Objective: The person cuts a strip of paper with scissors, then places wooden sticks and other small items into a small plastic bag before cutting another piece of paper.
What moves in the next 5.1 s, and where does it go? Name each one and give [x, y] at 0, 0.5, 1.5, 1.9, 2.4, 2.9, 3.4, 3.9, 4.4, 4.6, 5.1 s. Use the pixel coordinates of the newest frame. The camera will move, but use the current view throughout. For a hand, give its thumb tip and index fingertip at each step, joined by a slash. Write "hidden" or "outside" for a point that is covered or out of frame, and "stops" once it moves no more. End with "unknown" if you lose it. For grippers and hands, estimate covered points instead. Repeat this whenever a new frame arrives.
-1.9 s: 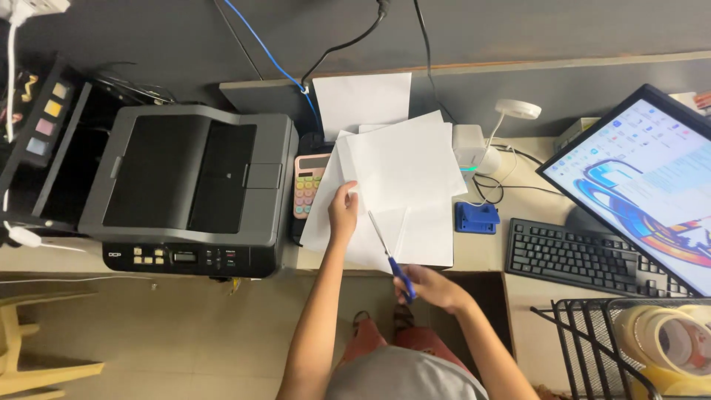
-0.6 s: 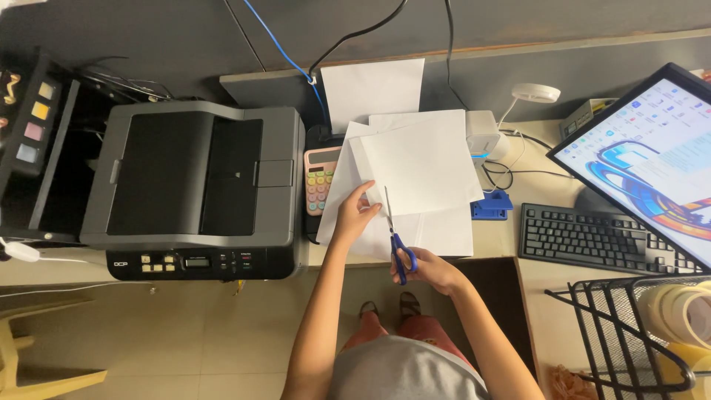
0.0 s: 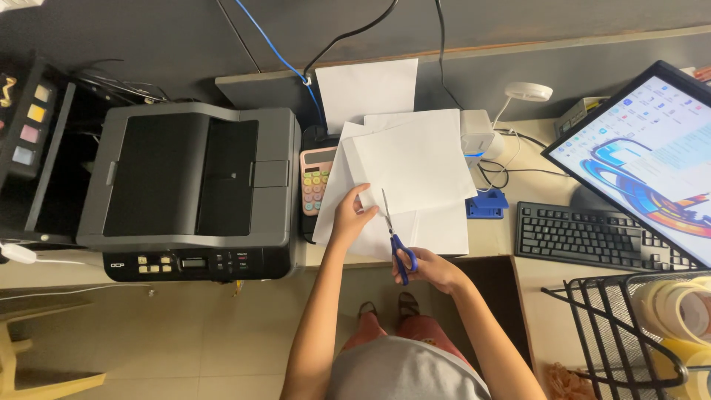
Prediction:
blue-handled scissors: [393, 238] [393, 238] [392, 235] [394, 231] [394, 224] [394, 221] [391, 206] [379, 197] [349, 181] [355, 178] [370, 142]
white paper sheet: [410, 166] [410, 166] [426, 190] [429, 195] [429, 199] [431, 204] [431, 203] [416, 196] [416, 176] stops
white paper strip: hidden hidden hidden hidden hidden hidden [376, 203] [363, 192] [327, 191] [333, 180] [359, 197]
left hand: [377, 209]/[369, 186] [377, 211]/[370, 187] [381, 211]/[374, 189] [381, 220]/[375, 197] [384, 222]/[378, 200] [384, 203]/[379, 183] [383, 205]/[376, 183] [370, 199]/[364, 178] [326, 183]/[303, 165] [334, 186]/[336, 174] [358, 204]/[368, 204]
right hand: [399, 250]/[395, 267] [397, 252]/[396, 269] [395, 248]/[392, 267] [395, 244]/[392, 263] [394, 234]/[389, 251] [394, 231]/[390, 250] [391, 220]/[383, 230] [379, 208]/[377, 220] [356, 198]/[347, 169] [346, 200]/[351, 196] [366, 206]/[378, 208]

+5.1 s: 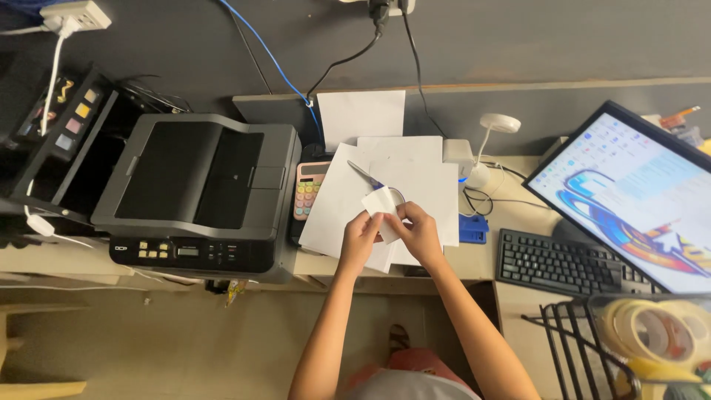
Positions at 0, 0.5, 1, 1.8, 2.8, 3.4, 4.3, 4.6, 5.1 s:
white paper strip: [381, 209] [432, 264] [525, 370] outside outside outside outside outside outside
left hand: [380, 215]/[388, 216] [430, 262]/[428, 267] [517, 363]/[510, 360] outside outside outside outside outside outside
right hand: [387, 217]/[397, 220] [440, 258]/[440, 259] [532, 378]/[547, 373] outside outside outside outside outside outside

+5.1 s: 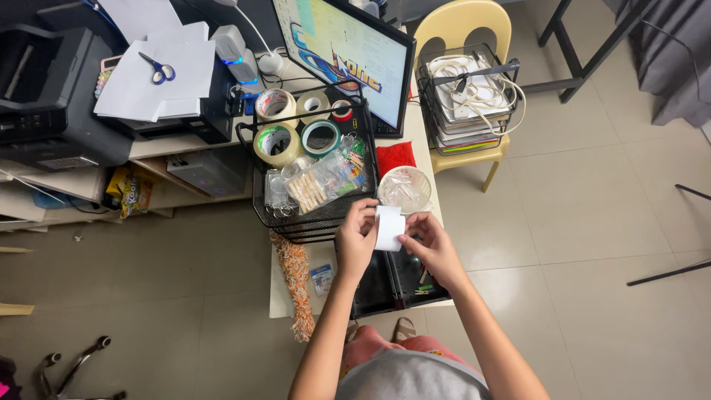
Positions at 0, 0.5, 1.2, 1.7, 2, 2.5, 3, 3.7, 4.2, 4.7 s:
white paper strip: [389, 228] [393, 225] [331, 212] [317, 197] [317, 198] [322, 200] [323, 199] [340, 208] stops
left hand: [382, 218]/[377, 203] [382, 229]/[383, 221] [322, 213]/[316, 203] [306, 202]/[294, 192] [307, 197]/[297, 182] [311, 193]/[308, 186] [308, 189]/[308, 181] [326, 196]/[325, 188] [327, 200]/[325, 182] [327, 198]/[329, 198]
right hand: [401, 240]/[405, 227] [411, 227]/[407, 226] [334, 217]/[338, 207] [324, 194]/[329, 187] [325, 194]/[327, 187] [331, 201]/[335, 188] [335, 215]/[334, 212] [347, 191]/[347, 193] [346, 193]/[347, 183] [343, 196]/[347, 185]

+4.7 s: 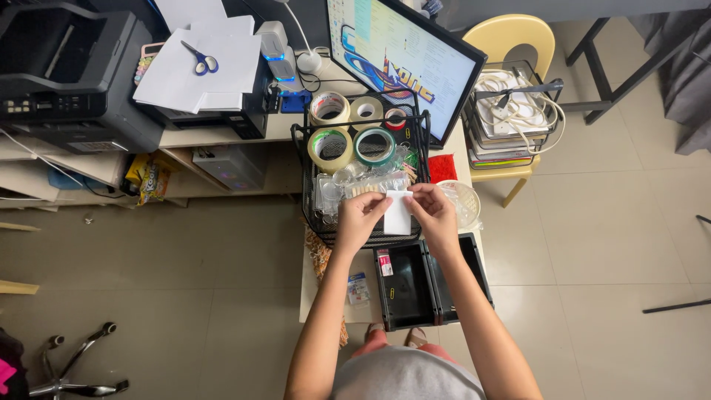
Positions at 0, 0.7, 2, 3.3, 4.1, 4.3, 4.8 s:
white paper strip: [398, 212] [399, 215] [366, 194] [439, 227] [452, 242] [449, 240] [439, 243]
left hand: [389, 201]/[389, 201] [395, 198]/[393, 198] [358, 196]/[348, 185] [419, 224]/[417, 219] [434, 233]/[428, 230] [430, 229]/[421, 228] [416, 223]/[409, 220]
right hand: [406, 200]/[409, 189] [407, 197]/[405, 209] [371, 187]/[374, 180] [463, 220]/[465, 214] [472, 239]/[474, 225] [484, 235]/[472, 230] [472, 260]/[467, 247]

